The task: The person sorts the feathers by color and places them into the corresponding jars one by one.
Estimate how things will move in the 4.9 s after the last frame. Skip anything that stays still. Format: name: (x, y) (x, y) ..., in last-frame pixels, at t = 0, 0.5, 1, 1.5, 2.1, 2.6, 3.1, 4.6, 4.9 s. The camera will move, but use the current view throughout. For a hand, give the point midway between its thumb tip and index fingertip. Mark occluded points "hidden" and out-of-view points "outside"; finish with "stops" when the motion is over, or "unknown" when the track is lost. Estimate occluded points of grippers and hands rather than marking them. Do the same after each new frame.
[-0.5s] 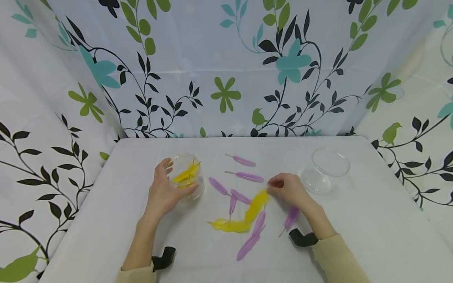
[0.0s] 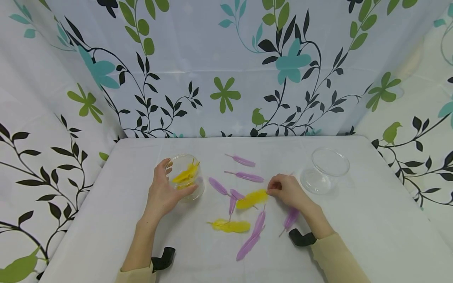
yellow feather: (253, 200) (251, 190) (248, 186) (246, 182) (239, 172) (229, 158) (210, 156) (187, 173) (187, 173)
right hand: (264, 191) (264, 189) (263, 185) (259, 181) (255, 172) (247, 157) (228, 156) (193, 171) (194, 175)

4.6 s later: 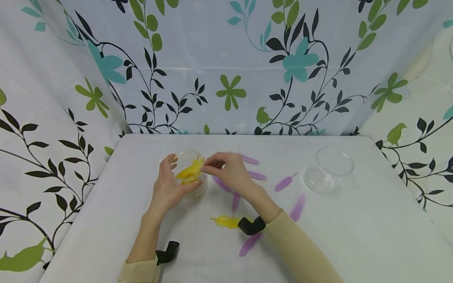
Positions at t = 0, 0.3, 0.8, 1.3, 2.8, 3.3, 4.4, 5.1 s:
yellow feather: (229, 222) (229, 222) (229, 222) (229, 222) hidden (241, 233) hidden (226, 188)
right hand: (199, 168) (199, 171) (214, 184) (213, 203) (216, 226) (217, 224) (223, 206) (227, 189)

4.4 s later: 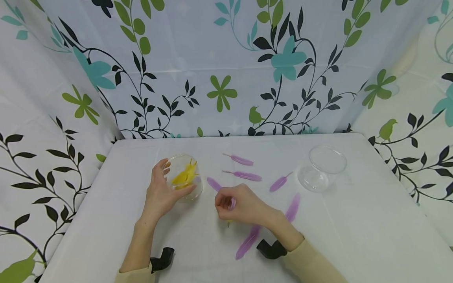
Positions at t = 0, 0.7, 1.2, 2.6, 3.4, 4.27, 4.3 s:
yellow feather: hidden (215, 190) (213, 182) (185, 175) hidden hidden hidden
right hand: (215, 209) (218, 192) (221, 180) (189, 174) (232, 178) (329, 156) (329, 157)

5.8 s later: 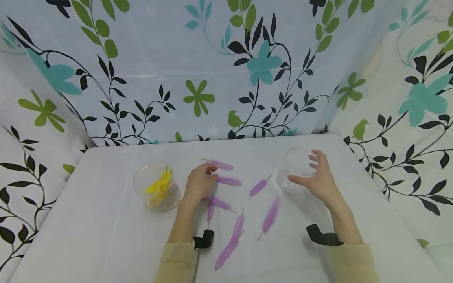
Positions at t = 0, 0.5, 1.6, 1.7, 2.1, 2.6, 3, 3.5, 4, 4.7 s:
purple feather: (226, 181) (225, 178) (240, 162) (241, 160) (267, 154) (292, 161) (300, 161) (301, 169) (294, 171) (294, 171)
left hand: (213, 171) (207, 176) (220, 171) (223, 170) (246, 170) (267, 162) (281, 161) (294, 166) (281, 165) (242, 174)

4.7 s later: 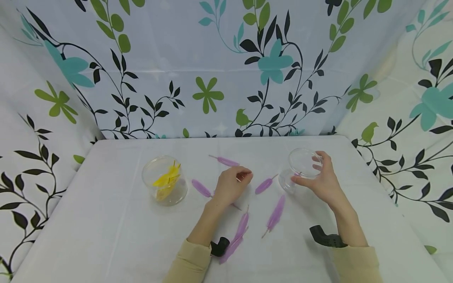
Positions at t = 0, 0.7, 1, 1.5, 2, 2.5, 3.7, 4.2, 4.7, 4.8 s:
purple feather: (226, 161) (226, 161) (228, 162) (234, 163) (238, 167) (241, 173) (263, 164) (278, 161) (295, 159) (301, 161)
left hand: (247, 174) (212, 156) (210, 155) (213, 161) (219, 167) (221, 171) (239, 159) (254, 158) (276, 157) (280, 158)

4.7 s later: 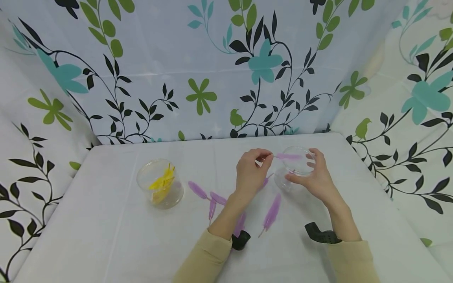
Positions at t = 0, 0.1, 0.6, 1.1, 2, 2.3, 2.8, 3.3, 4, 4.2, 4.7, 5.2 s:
purple feather: (287, 156) (292, 158) (295, 170) (292, 173) hidden hidden hidden hidden hidden hidden hidden hidden
purple feather: (199, 191) (199, 191) (199, 191) (199, 191) hidden hidden hidden hidden (218, 190) (219, 189) (237, 184) (263, 166)
left hand: (268, 155) (272, 157) (287, 163) (279, 170) (219, 182) (211, 193) (209, 200) (210, 196) (219, 183) (220, 178) (224, 172) (245, 155)

